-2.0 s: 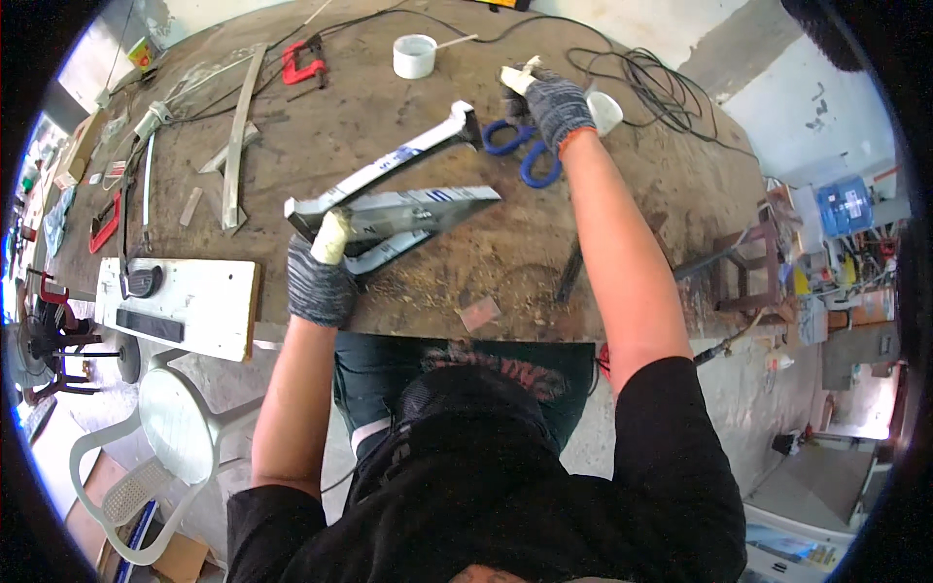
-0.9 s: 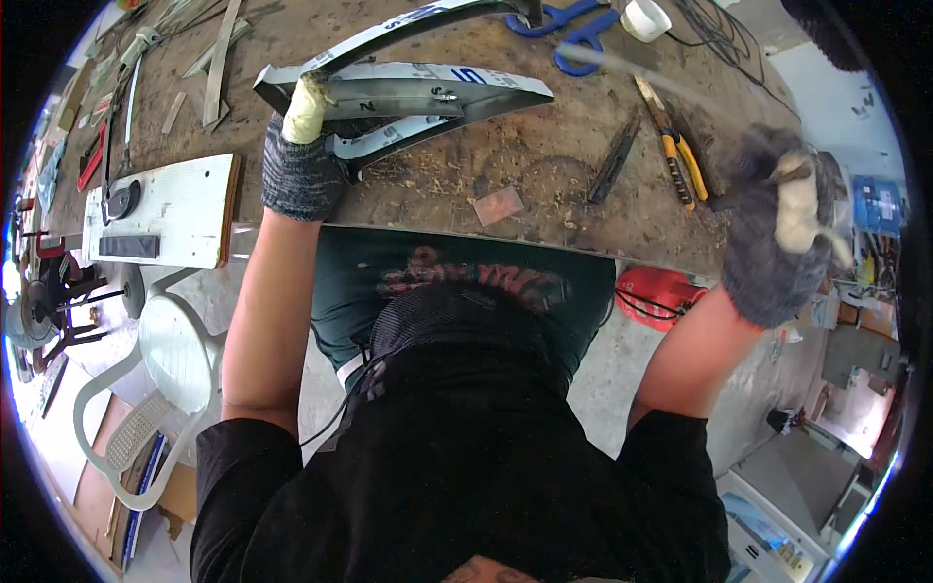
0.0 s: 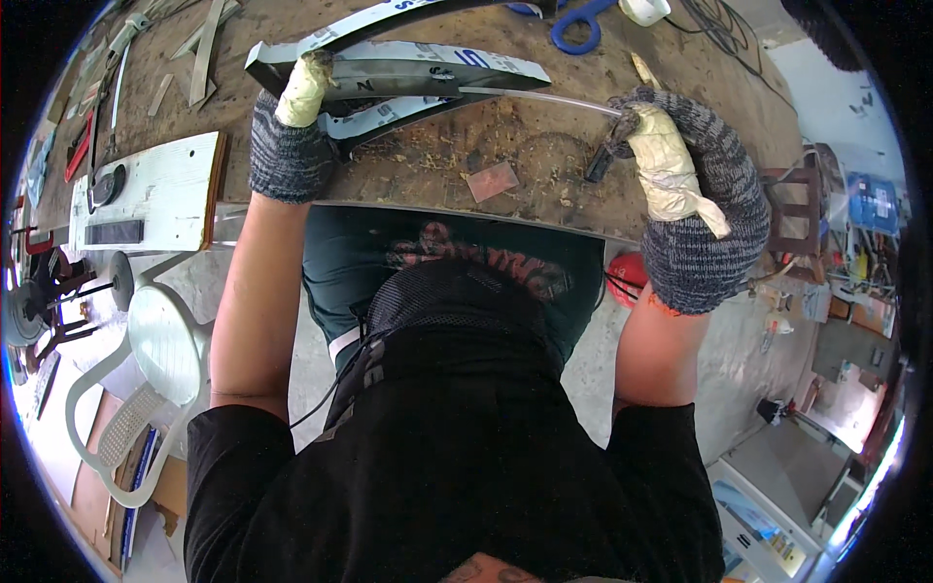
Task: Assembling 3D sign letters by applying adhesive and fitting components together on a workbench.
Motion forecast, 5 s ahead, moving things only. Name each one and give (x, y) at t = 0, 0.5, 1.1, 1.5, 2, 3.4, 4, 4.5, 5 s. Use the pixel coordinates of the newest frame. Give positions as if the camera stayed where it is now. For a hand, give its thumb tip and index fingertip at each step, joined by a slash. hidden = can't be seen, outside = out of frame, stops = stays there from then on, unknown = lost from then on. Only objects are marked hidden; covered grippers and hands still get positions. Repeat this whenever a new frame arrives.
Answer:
metal channel letter with white and blue protective film: (394, 70) (398, 70) (397, 70) (396, 72) (404, 80) (345, 76) (338, 74) (332, 71) (353, 69)
thin applicator stick: (561, 101) (566, 105) (555, 100) (542, 118) (545, 151) outside outside stops
left hand: (295, 58)/(344, 51) (303, 58)/(347, 52) (305, 60)/(346, 48) (310, 63)/(346, 53) (340, 89)/(350, 69) (268, 92)/(303, 75) (243, 101)/(283, 79) (252, 89)/(296, 70) (254, 93)/(292, 81)
right hand: (712, 194)/(654, 101) (646, 155)/(652, 114) (654, 166)/(633, 113) (612, 198)/(611, 137) (631, 230)/(618, 174) (706, 27)/(706, 3) outside (664, 25)/(662, 24) (667, 18)/(662, 14)

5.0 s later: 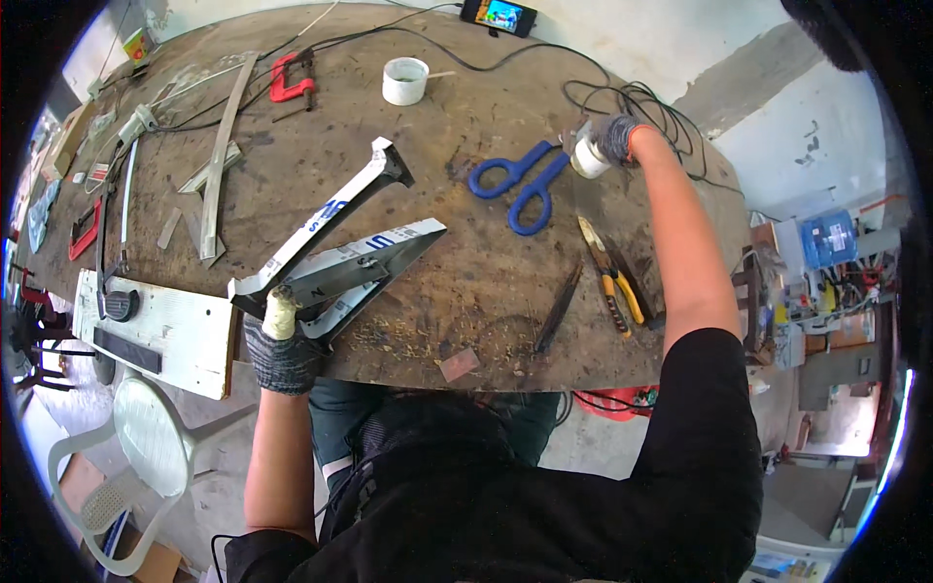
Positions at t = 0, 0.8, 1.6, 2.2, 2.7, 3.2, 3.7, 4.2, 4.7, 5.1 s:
right hand: (607, 152)/(603, 147) (632, 130)/(617, 127) (626, 133)/(623, 131) (607, 156)/(604, 154) (611, 152)/(617, 158) (604, 147)/(612, 155) (607, 146)/(614, 156) (612, 155)/(607, 151) (605, 154)/(605, 151) (611, 137)/(611, 139)

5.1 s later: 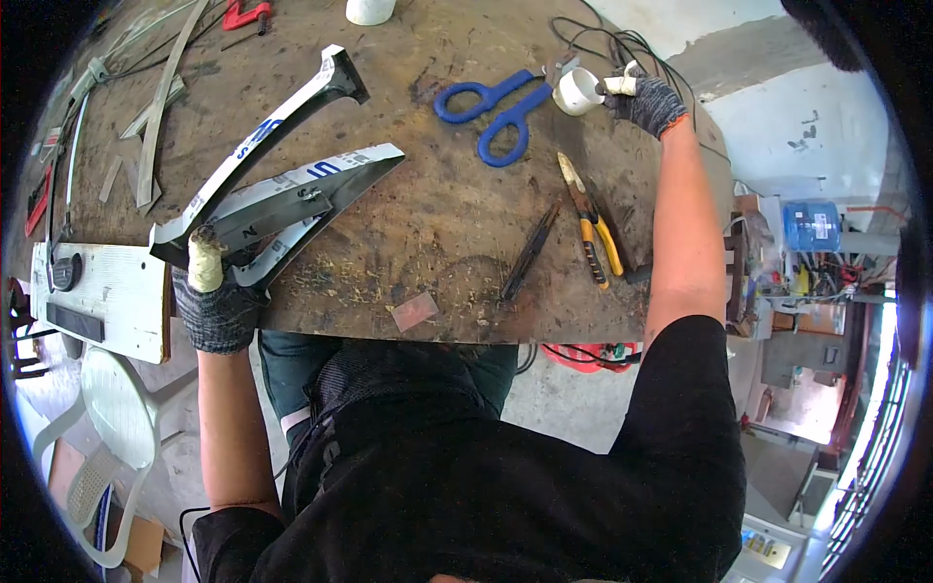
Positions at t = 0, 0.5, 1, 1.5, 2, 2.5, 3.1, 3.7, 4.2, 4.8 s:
metal channel letter with white and blue protective film: (274, 201) (274, 202) (276, 202) (284, 198) (312, 195) (351, 188) (345, 197) (358, 203) stops
left hand: (184, 233)/(224, 205) (192, 228)/(222, 201) (194, 229)/(224, 198) (198, 224)/(233, 193) (277, 217)/(264, 189) (339, 235)/(304, 189) (321, 232)/(301, 190) (328, 239)/(306, 189) (332, 239)/(314, 192) (339, 235)/(316, 189)
right hand: (608, 79)/(608, 81) (607, 79)/(599, 73) (613, 78)/(606, 75) (614, 80)/(611, 67) (435, 175)/(434, 132) (404, 181)/(424, 134) (426, 200)/(436, 166) (396, 284)/(424, 200) (393, 268)/(423, 203) (398, 269)/(425, 207)

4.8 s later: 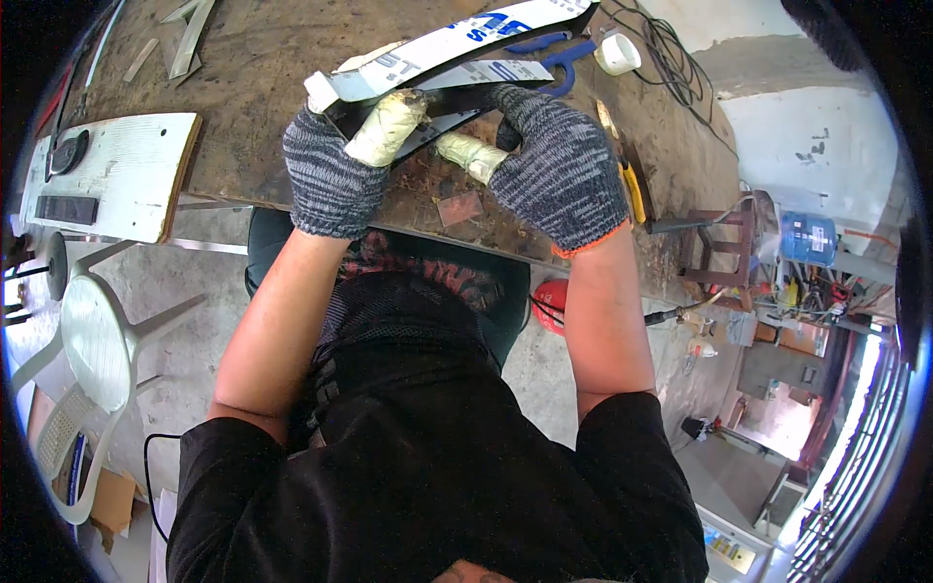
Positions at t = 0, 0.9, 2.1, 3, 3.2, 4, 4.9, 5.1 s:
metal channel letter with white and blue protective film: (437, 85) (416, 80) (445, 109) (444, 107) (441, 106) (448, 108) (500, 75) (504, 78)
left hand: (416, 100)/(393, 62) (344, 69)/(351, 59) (397, 87)/(389, 71) (403, 94)/(391, 75) (402, 95)/(389, 79) (404, 95)/(391, 71) (483, 26)/(453, 4) (499, 28)/outside
right hand: (457, 156)/(491, 104) (496, 170)/(526, 118) (503, 166)/(496, 143) (490, 156)/(493, 129) (484, 168)/(490, 130) (500, 176)/(516, 137) (519, 161)/(533, 128) (510, 165)/(527, 113)

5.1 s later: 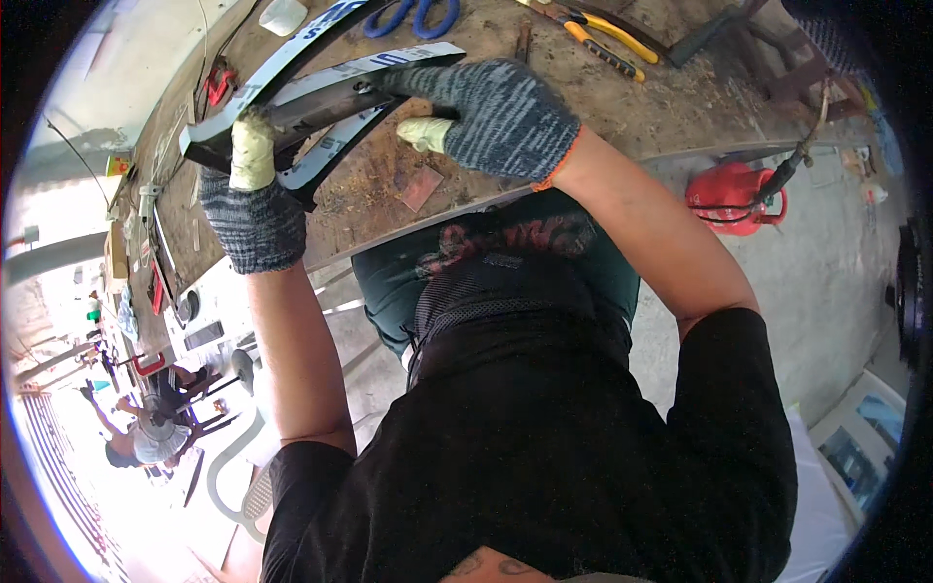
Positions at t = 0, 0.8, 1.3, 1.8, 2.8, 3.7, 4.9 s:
metal channel letter with white and blue protective film: (321, 99) (329, 107) (332, 118) (357, 122) (306, 142) stops
thin applicator stick: hidden hidden hidden hidden hidden outside (315, 80)
left hand: (246, 115)/(251, 101) (279, 146)/(264, 112) (280, 146)/(275, 125) (316, 149)/(312, 135) (238, 198)/(270, 163) (268, 185)/(274, 167) (247, 188)/(274, 163)
right hand: (407, 133)/(391, 82) (426, 131)/(419, 90) (429, 126)/(423, 100) (418, 116)/(430, 98) (580, 36)/(583, 17) outside (454, 1)/outside

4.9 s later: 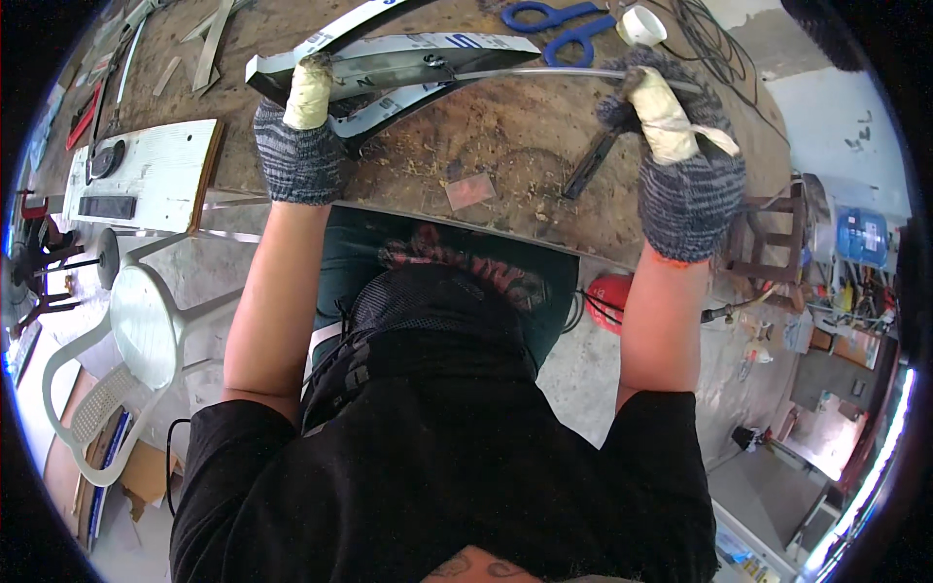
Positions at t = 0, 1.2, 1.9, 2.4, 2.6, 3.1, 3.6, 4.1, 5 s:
metal channel letter with white and blue protective film: (388, 67) (391, 67) (391, 68) (391, 61) (386, 67) (372, 87) (347, 84) (350, 56) (343, 58)
thin applicator stick: (583, 71) (571, 69) (564, 64) (590, 60) (675, 46) outside outside stops
left hand: (302, 60)/(332, 55) (310, 60)/(332, 50) (302, 60)/(337, 51) (318, 57)/(333, 50) (319, 59)/(324, 54) (299, 98)/(301, 83) (259, 94)/(285, 81) (256, 64)/(295, 51) (267, 62)/(291, 52)
right hand: (650, 96)/(640, 69) (652, 100)/(632, 68) (636, 95)/(629, 60) (700, 107)/(672, 65) (776, 91)/(754, 64) outside (689, 75)/(693, 62) (727, 316)/(731, 327) (725, 301)/(722, 308)

